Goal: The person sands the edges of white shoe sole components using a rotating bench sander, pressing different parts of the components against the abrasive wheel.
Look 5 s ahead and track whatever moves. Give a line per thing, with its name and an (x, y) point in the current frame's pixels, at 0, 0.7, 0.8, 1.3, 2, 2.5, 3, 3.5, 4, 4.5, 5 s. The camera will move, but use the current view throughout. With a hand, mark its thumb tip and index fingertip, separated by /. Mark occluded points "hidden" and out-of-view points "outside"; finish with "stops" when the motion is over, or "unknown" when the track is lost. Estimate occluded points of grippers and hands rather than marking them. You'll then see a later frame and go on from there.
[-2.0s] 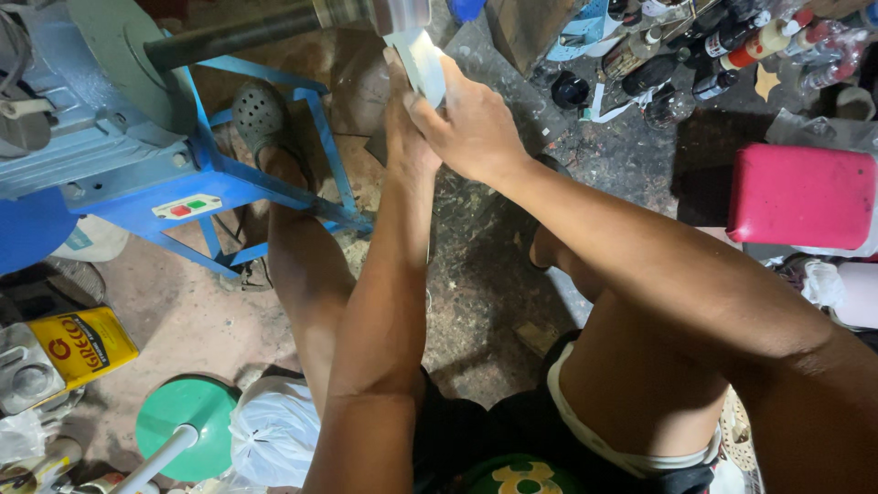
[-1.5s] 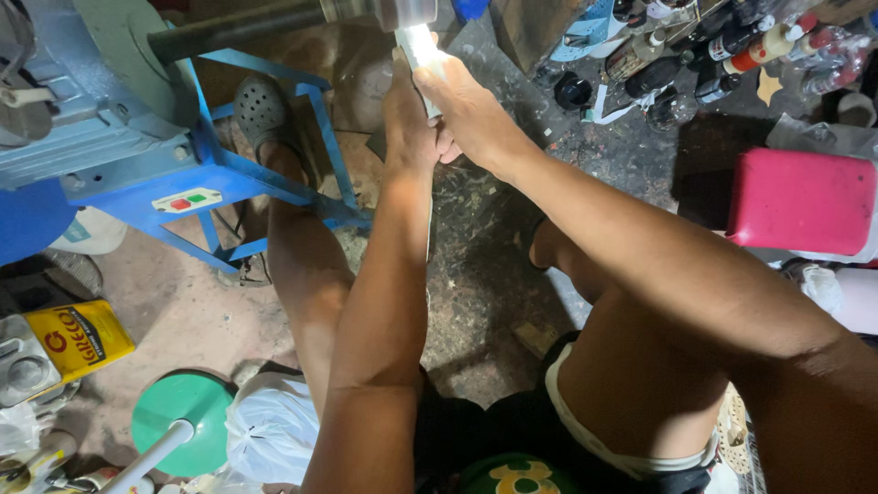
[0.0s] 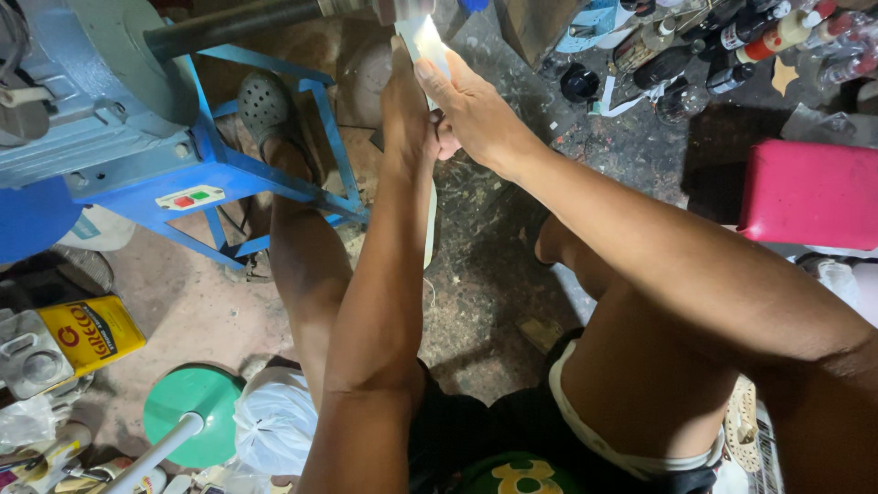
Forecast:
white shoe sole: (424, 49) (427, 57) (427, 58) (424, 79) (428, 52) (436, 72) (431, 99) (439, 99) (437, 102) (443, 102) (442, 92)
left hand: (389, 43)/(436, 54) (397, 64)/(442, 77) (396, 65)/(444, 76) (384, 53)/(433, 54) (394, 13)/(427, 33) (395, 34)/(420, 23) (392, 57)/(405, 41) (396, 67)/(432, 64) (394, 24)/(421, 22) (398, 28)/(408, 19) (401, 39)/(414, 23)
right hand: (424, 70)/(417, 41) (433, 100)/(429, 58) (434, 104)/(430, 63) (431, 110)/(430, 135) (419, 63)/(419, 106) (432, 97)/(423, 115) (432, 140)/(423, 143) (439, 114)/(429, 139) (421, 66)/(419, 105) (426, 75)/(422, 108) (438, 104)/(435, 129)

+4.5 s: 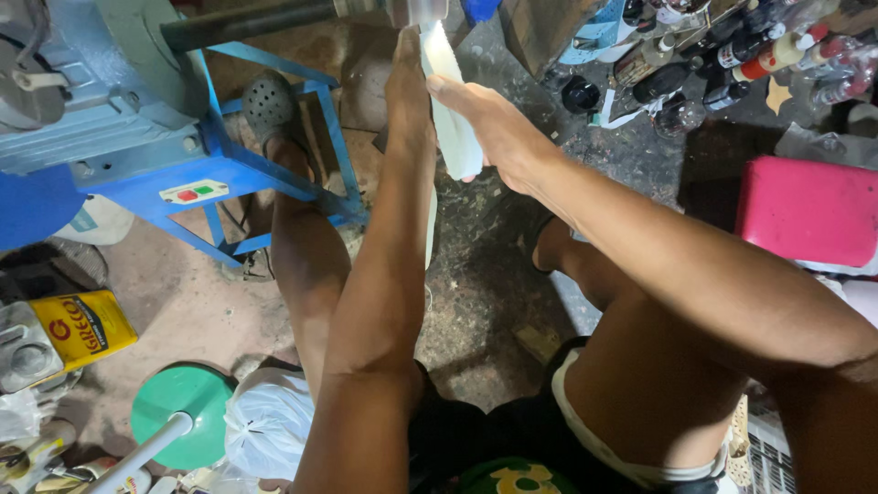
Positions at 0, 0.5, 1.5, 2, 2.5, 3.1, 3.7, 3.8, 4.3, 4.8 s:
white shoe sole: (450, 110) (449, 100) (451, 107) (451, 114) (455, 131) (464, 135) (453, 143) (455, 142) (458, 134) (460, 135)
left hand: (408, 37)/(418, 29) (411, 48)/(423, 33) (410, 32)/(439, 29) (413, 57)/(428, 49) (415, 65)/(428, 45) (450, 89)/(432, 64) (441, 88)/(429, 68) (455, 81)/(422, 62) (451, 66)/(420, 49) (459, 77)/(425, 46)
right hand: (436, 82)/(430, 114) (446, 111)/(442, 135) (439, 86)/(434, 117) (444, 130)/(450, 150) (451, 162)/(448, 159) (458, 199)/(459, 181) (453, 69)/(430, 93) (445, 65)/(436, 92) (441, 50)/(433, 71) (447, 67)/(435, 70)

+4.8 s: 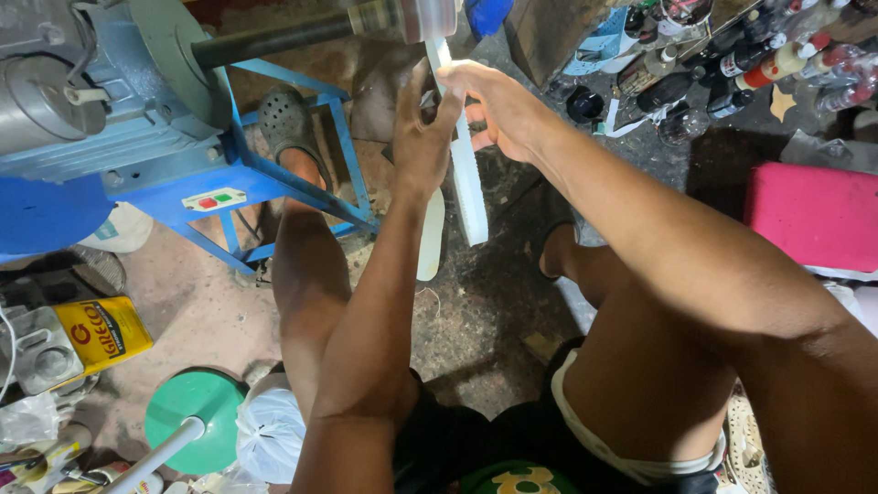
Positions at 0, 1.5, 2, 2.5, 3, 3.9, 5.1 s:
white shoe sole: (461, 140) (454, 137) (455, 141) (457, 139) (457, 137) (450, 119) (446, 108)
left hand: (459, 84)/(427, 55) (446, 76)/(423, 53) (459, 108)/(431, 63) (467, 124)/(425, 67) (468, 134)/(426, 69) (478, 141)/(421, 74) (483, 139)/(427, 59)
right hand: (448, 75)/(436, 78) (441, 61)/(429, 77) (450, 90)/(435, 76) (454, 115)/(436, 72) (456, 120)/(436, 69) (447, 99)/(443, 77) (447, 90)/(434, 66)

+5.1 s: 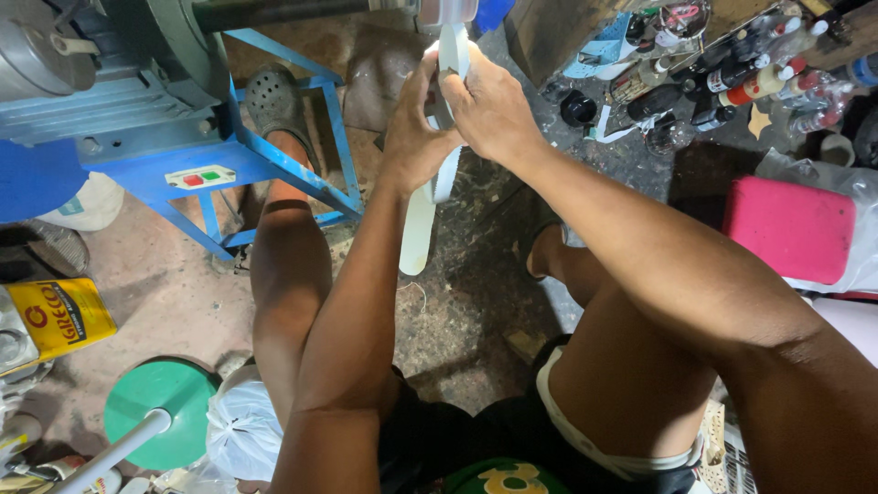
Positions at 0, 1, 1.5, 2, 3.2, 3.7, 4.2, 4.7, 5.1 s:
white shoe sole: (450, 96) (445, 89) (431, 74) (438, 64) (441, 60) (440, 60) stops
left hand: (484, 130)/(433, 45) (473, 130)/(421, 36) (424, 81)/(434, 95) (440, 86)/(447, 79) (442, 84)/(454, 73) (440, 86)/(457, 79) (440, 87)/(458, 78) (438, 84)/(459, 76) (430, 77)/(460, 67)
right hand: (454, 77)/(442, 52) (455, 72)/(449, 81) (445, 70)/(446, 55) (439, 72)/(457, 70) (455, 71)/(453, 58) (450, 72)/(448, 48) (452, 68)/(451, 36) (451, 75)/(452, 34) (462, 73)/(460, 41)

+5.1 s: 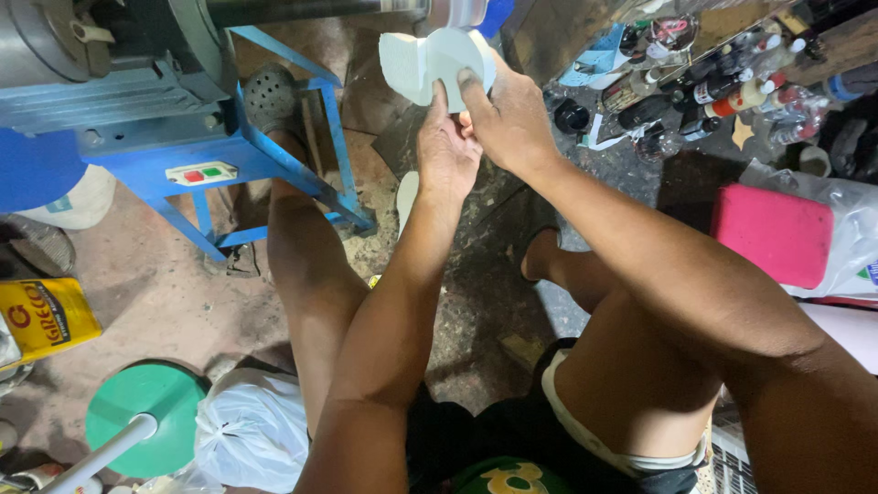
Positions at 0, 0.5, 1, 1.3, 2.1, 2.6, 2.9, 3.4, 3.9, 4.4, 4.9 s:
white shoe sole: (436, 63) (433, 52) (434, 42) (434, 45) (435, 50) (440, 43) (435, 37) (434, 40) (438, 41) (440, 37) (443, 30)
left hand: (430, 80)/(459, 71) (424, 69)/(455, 53) (425, 57)/(448, 40) (429, 60)/(455, 52) (426, 64)/(456, 50) (431, 58)/(463, 51) (428, 59)/(454, 49) (428, 53)/(457, 43) (430, 63)/(461, 53) (432, 52)/(471, 50) (431, 43)/(463, 37)
right hand: (468, 77)/(464, 46) (451, 71)/(463, 68) (450, 53)/(469, 67) (456, 57)/(463, 48) (459, 64)/(459, 50) (459, 58)/(463, 46) (455, 50)/(464, 54) (456, 46)/(459, 35) (461, 58)/(462, 35) (462, 67)/(465, 39) (463, 66)/(464, 55)

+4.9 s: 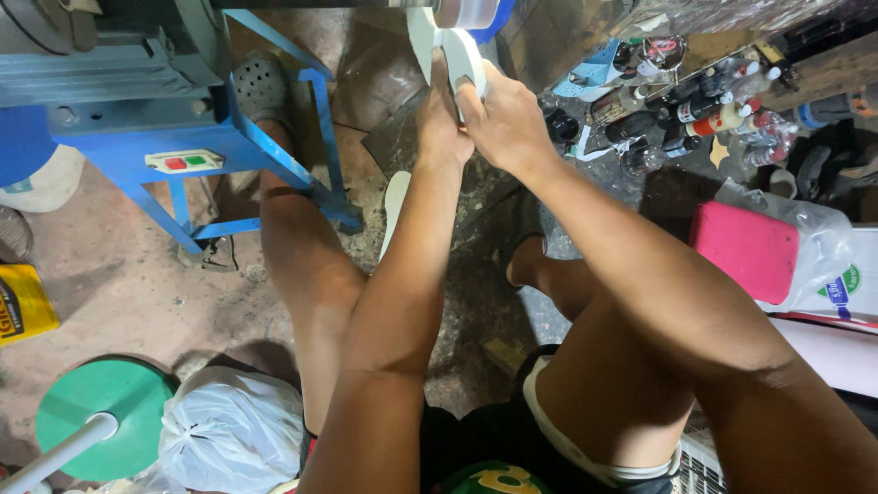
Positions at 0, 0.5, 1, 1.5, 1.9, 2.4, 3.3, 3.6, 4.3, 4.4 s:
white shoe sole: (444, 44) (441, 35) (444, 37) (452, 40) (456, 45) (464, 50) (462, 64) (469, 66) stops
left hand: (430, 55)/(461, 52) (426, 35)/(456, 37) (429, 42)/(462, 41) (435, 46)/(469, 47) (440, 48)/(471, 47) (445, 54)/(470, 53) (423, 45)/(457, 38) (427, 40)/(462, 40) (431, 36)/(463, 44) (429, 38)/(462, 34)
right hand: (465, 80)/(465, 69) (459, 49)/(459, 49) (472, 68)/(467, 54) (480, 76)/(476, 49) (480, 74)/(476, 51) (486, 83)/(484, 66) (477, 119)/(481, 89) (480, 109)/(485, 80) (488, 109)/(495, 88) (483, 113)/(488, 81)

